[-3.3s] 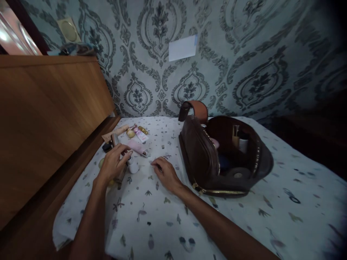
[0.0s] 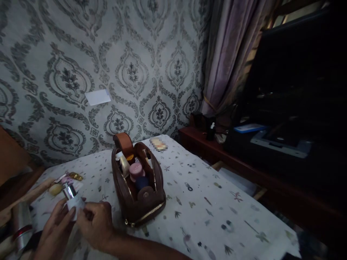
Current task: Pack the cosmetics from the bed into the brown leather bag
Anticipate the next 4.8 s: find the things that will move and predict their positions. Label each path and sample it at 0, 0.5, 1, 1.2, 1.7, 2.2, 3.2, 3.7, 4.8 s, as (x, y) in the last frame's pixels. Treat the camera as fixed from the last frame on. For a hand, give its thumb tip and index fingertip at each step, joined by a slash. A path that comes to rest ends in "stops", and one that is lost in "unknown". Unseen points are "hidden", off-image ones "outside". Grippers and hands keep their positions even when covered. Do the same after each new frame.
white bottle with silver cap: (74, 201) (76, 210) (74, 211) (76, 207) (130, 159) (146, 149) (147, 141) (145, 143) (138, 144)
left hand: (76, 207)/(74, 196) (77, 214)/(76, 196) (78, 213)/(80, 197) (79, 208)/(81, 193) (118, 188)/(119, 181) (116, 194)/(127, 182) (113, 204)/(112, 191) (117, 207)/(115, 196) (118, 207)/(117, 196)
right hand: (75, 216)/(80, 224) (61, 207)/(66, 190) (58, 204)/(62, 193) (64, 203)/(68, 194) (133, 138)/(131, 139) (148, 134)/(146, 134) (150, 127)/(147, 124) (146, 129)/(144, 125) (138, 130)/(137, 125)

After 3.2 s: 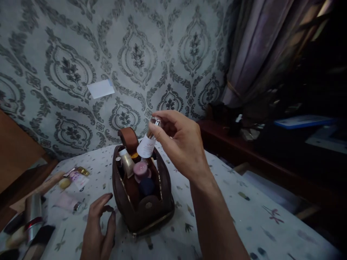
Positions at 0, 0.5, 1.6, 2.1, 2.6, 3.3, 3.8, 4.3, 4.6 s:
white bottle with silver cap: (149, 141) (147, 142) (135, 145) (135, 149) (128, 156) (136, 149) (135, 146) (129, 151) (133, 149)
left hand: (111, 211)/(110, 196) (117, 212)/(116, 199) (117, 213)/(118, 200) (119, 218)/(119, 200) (117, 215)/(117, 201) (116, 215)/(114, 202) (115, 213)/(115, 200) stops
right hand: (151, 123)/(148, 118) (146, 125)/(144, 120) (135, 127)/(135, 120) (131, 131)/(132, 124) (126, 140)/(126, 134) (136, 134)/(135, 127) (133, 129)/(138, 122) (129, 134)/(130, 127) (132, 133)/(133, 125)

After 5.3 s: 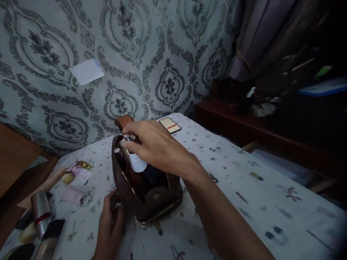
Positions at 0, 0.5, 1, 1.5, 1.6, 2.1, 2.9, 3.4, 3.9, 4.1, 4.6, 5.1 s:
white bottle with silver cap: (135, 157) (136, 163) (128, 166) (130, 169) (131, 169) (133, 166) (133, 168) (133, 170) (133, 169) (131, 169) (136, 180) (138, 181)
left hand: (124, 204)/(120, 191) (122, 203)/(119, 192) (122, 205)/(122, 193) (122, 205)/(123, 196) (122, 205)/(123, 196) (125, 205)/(125, 194) (124, 202)/(125, 192) (124, 204)/(125, 192) (124, 205)/(126, 195) (124, 205)/(127, 197) stops
right hand: (127, 141)/(126, 144) (130, 150)/(130, 154) (130, 168)/(126, 170) (135, 170)/(129, 175) (137, 168)/(131, 174) (137, 164)/(131, 167) (137, 165)/(133, 171) (139, 167)/(133, 169) (139, 166)/(133, 169) (137, 168)/(133, 173) (139, 187)/(139, 186) (141, 185)/(136, 188)

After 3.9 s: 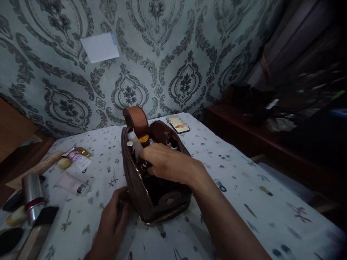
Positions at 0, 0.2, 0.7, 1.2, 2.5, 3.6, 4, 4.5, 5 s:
white bottle with silver cap: (145, 167) (144, 167) (150, 180) (152, 181) (148, 168) stops
right hand: (152, 165)/(145, 167) (151, 167)/(145, 171) (153, 188)/(153, 187) (156, 186)/(149, 189) (153, 169)/(148, 168) (154, 166)/(147, 168) (155, 166)/(145, 165) (151, 168)/(148, 168) (153, 169)/(148, 167)

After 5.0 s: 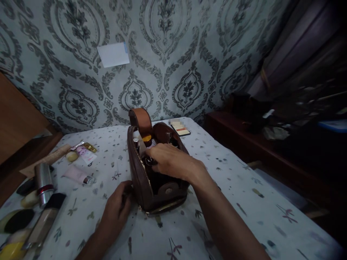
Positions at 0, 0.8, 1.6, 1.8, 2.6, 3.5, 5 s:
beige foundation bottle with black cap: (45, 222) (45, 222) (45, 222) (45, 222) (45, 222) (45, 222) (47, 215)
left hand: (131, 194)/(134, 187) (131, 193)/(135, 187) (130, 194)/(135, 187) (128, 196)/(134, 185) (121, 191)/(122, 184) (29, 172)/(27, 168) (55, 206)/(56, 195)
right hand: (155, 164)/(151, 162) (156, 162)/(148, 160) (153, 163)/(146, 160) (150, 153)/(144, 153) (57, 229)/(80, 232) (86, 208)/(87, 213) (91, 208)/(89, 212)

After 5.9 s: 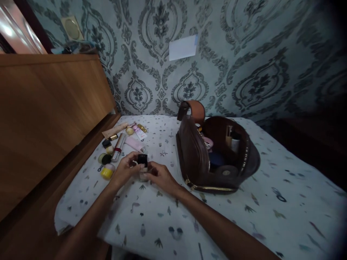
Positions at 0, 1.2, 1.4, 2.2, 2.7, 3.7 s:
beige foundation bottle with black cap: (143, 168) (156, 178) (155, 175) (156, 173) stops
left hand: (145, 165)/(143, 157) (141, 155)/(144, 160) (142, 157)/(145, 160) (143, 159)/(144, 161) (147, 161)/(146, 161) (150, 164)/(149, 165)
right hand: (143, 175)/(144, 172) (156, 172)/(156, 180) (153, 176)/(153, 180) (155, 178)/(154, 178) stops

